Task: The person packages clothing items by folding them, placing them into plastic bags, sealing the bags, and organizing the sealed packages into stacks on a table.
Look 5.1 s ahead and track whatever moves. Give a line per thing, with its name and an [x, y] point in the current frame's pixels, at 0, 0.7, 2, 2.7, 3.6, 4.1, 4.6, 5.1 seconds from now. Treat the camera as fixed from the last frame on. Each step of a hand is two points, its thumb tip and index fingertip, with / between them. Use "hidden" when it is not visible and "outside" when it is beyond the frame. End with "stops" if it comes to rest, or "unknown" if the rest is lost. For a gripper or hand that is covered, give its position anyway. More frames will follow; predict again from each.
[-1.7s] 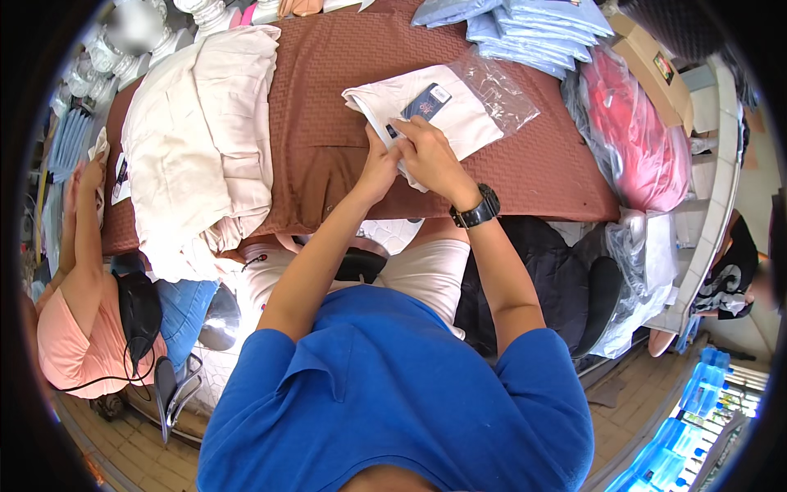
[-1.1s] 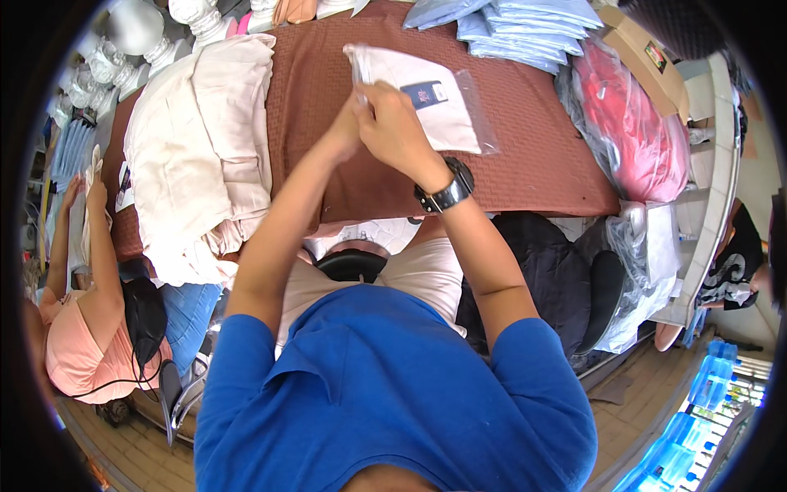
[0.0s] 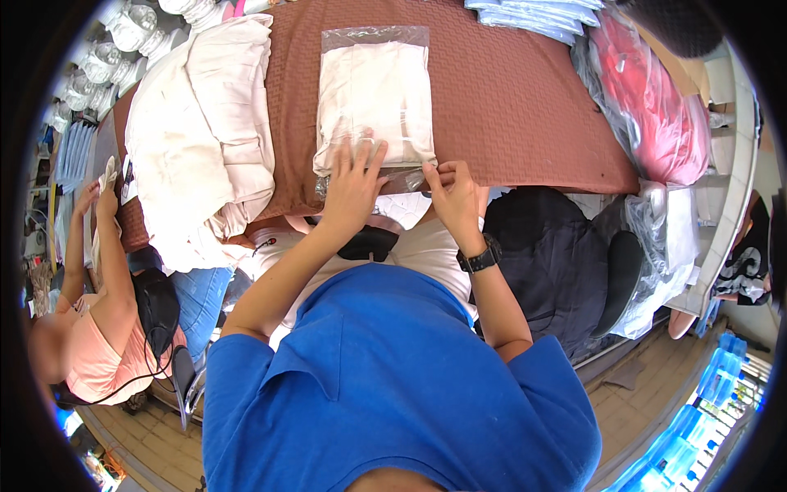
cream shirt in clear plastic bag: [375, 106] [378, 113] [377, 115] [379, 111] [387, 98] [384, 99] [388, 95] [388, 94]
left hand: [385, 179]/[386, 143] [379, 190]/[376, 163] [412, 191]/[418, 165] [332, 154]/[319, 133] [327, 138]/[312, 129] [327, 137]/[314, 133] [323, 119]/[317, 118] [334, 115]/[329, 96]
right hand: [429, 170]/[443, 170] [421, 187]/[429, 187] [431, 175]/[431, 165] [355, 158]/[352, 144] [346, 134]/[351, 134] [341, 135]/[344, 133] [335, 130]/[334, 126] [332, 133]/[331, 127]

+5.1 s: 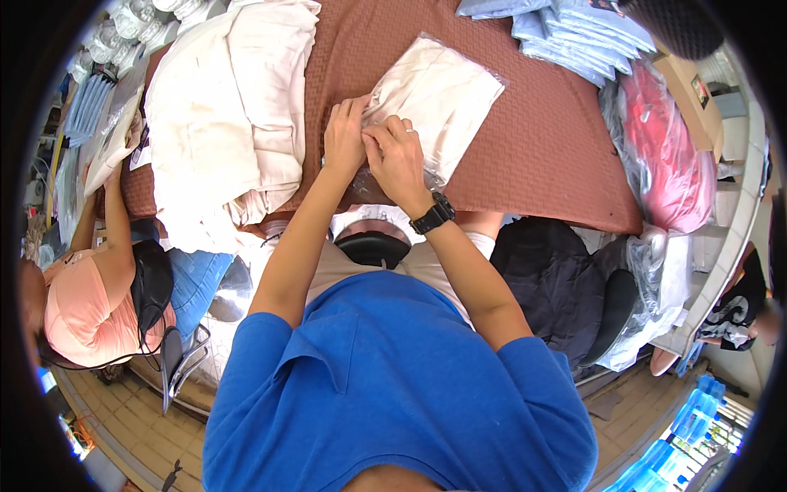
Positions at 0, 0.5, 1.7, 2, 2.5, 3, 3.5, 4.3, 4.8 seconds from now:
left hand: [371, 118]/[370, 98] [362, 106]/[367, 96] [357, 120]/[362, 110] [358, 134]/[363, 129] [365, 156]/[373, 134] [381, 150]/[381, 142] [393, 179]/[390, 166] [449, 165]/[464, 136] [437, 118]/[447, 96]
right hand: [370, 136]/[370, 131] [409, 110]/[409, 88] [382, 99]/[384, 73] [398, 105]/[411, 73] [396, 200]/[394, 173] [374, 217]/[383, 185] [471, 168]/[483, 154] [481, 65]/[476, 63] [489, 136]/[499, 135]

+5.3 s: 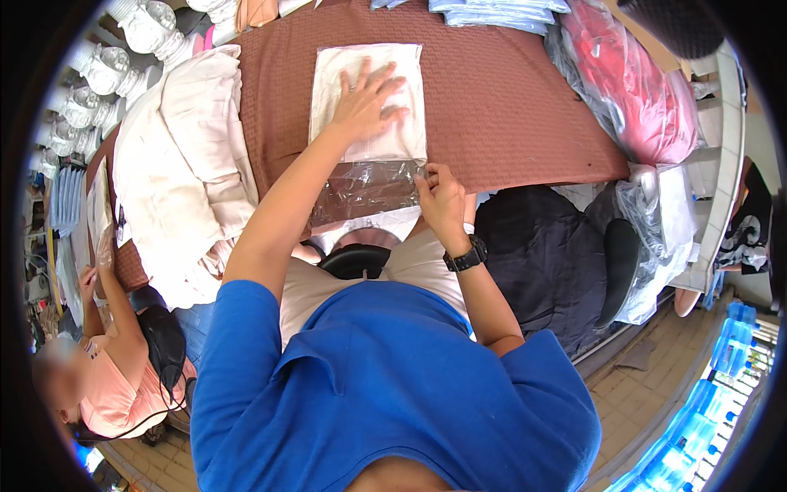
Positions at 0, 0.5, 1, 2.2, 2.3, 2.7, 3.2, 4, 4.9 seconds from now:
left hand: [410, 113]/[408, 79] [382, 179]/[403, 144] [322, 190]/[333, 152] [356, 64]/[354, 39] [373, 69]/[373, 45] [374, 85]/[374, 61] [368, 120]/[371, 90] [308, 196]/[310, 162] [318, 188]/[319, 184]
right hand: [420, 179]/[430, 166] [422, 172]/[421, 150] [407, 180]/[394, 149] [388, 49]/[387, 26] [380, 60]/[379, 39] unknown

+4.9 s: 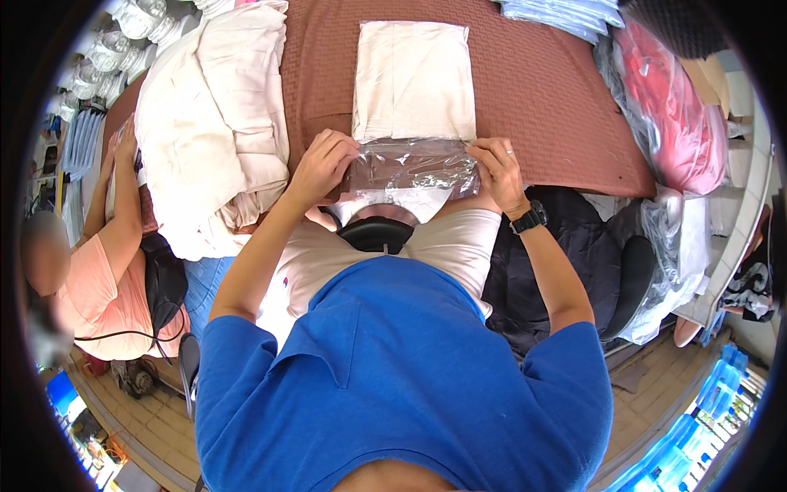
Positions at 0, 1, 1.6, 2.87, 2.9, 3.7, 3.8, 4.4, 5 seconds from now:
left hand: [352, 153]/[354, 149] [353, 149]/[354, 146] [352, 126]/[350, 128] [365, 104]/[359, 90] [374, 99]/[369, 80] unknown
right hand: [481, 158]/[473, 148] [481, 159]/[469, 149] [481, 135]/[479, 134] [464, 109]/[474, 98] [457, 104]/[467, 88] [423, 82]/[426, 58] stops

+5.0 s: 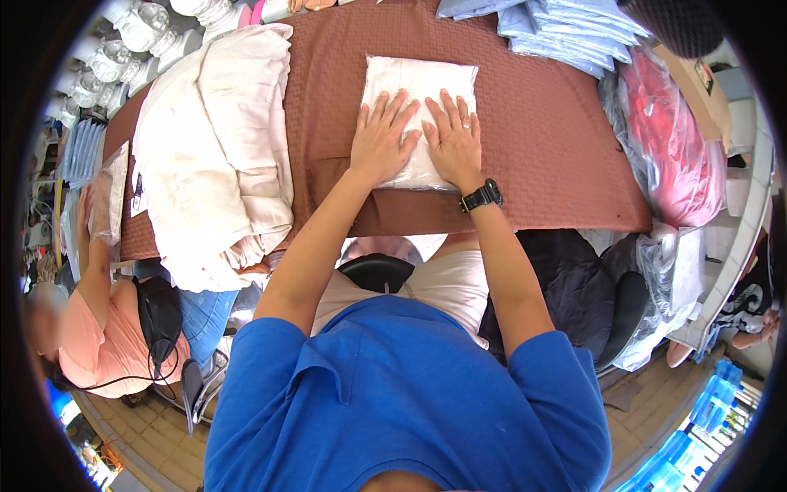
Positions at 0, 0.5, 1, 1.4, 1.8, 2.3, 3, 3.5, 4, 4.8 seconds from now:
cream shirt in clear plastic bag: [419, 121] [420, 121] [414, 118] [420, 119] [419, 120] [418, 124] [420, 121] [419, 122] [431, 75] [429, 125]
left hand: [418, 132]/[417, 102] [419, 89]/[415, 64] [401, 68]/[392, 48] [417, 121]/[412, 89] [407, 114]/[406, 91] [415, 90]/[410, 65] [408, 125]/[404, 94] [376, 68]/[363, 66] [390, 12]/[386, 6] [429, 148]/[429, 115]
right hand: [428, 124]/[432, 99] [432, 85]/[441, 63] [443, 76]/[445, 59] [422, 117]/[427, 91] [423, 115]/[428, 90] [428, 90]/[438, 68] [427, 123]/[441, 94] [473, 79]/[488, 80] [508, 34]/[508, 33] [440, 139]/[447, 113]

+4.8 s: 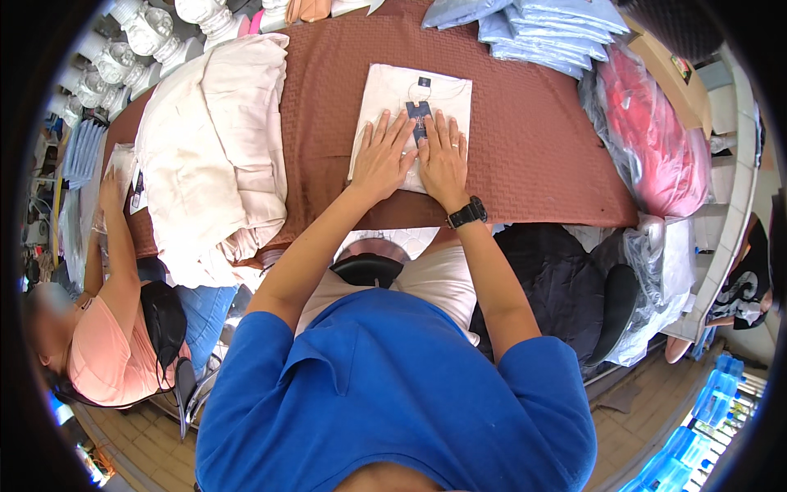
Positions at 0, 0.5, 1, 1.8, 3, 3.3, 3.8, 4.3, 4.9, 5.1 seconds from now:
cream shirt in clear plastic bag: [413, 128] [413, 126] [413, 132] [413, 127] [448, 148] [477, 150] [522, 156] [528, 134] outside outside
left hand: [414, 150]/[413, 119] [414, 153]/[412, 123] [401, 101]/[392, 76] [408, 140]/[406, 113] [447, 215]/[452, 218] [353, 170]/[349, 160] [347, 179]/[343, 171] [349, 181]/[346, 176] stops
right hand: [424, 141]/[430, 117] [423, 143]/[430, 120] [439, 104]/[449, 84] [419, 145]/[428, 120] [482, 188]/[484, 179] [516, 184]/[520, 173] [528, 198]/[521, 200] [535, 154]/[535, 145] outside outside/[606, 22]

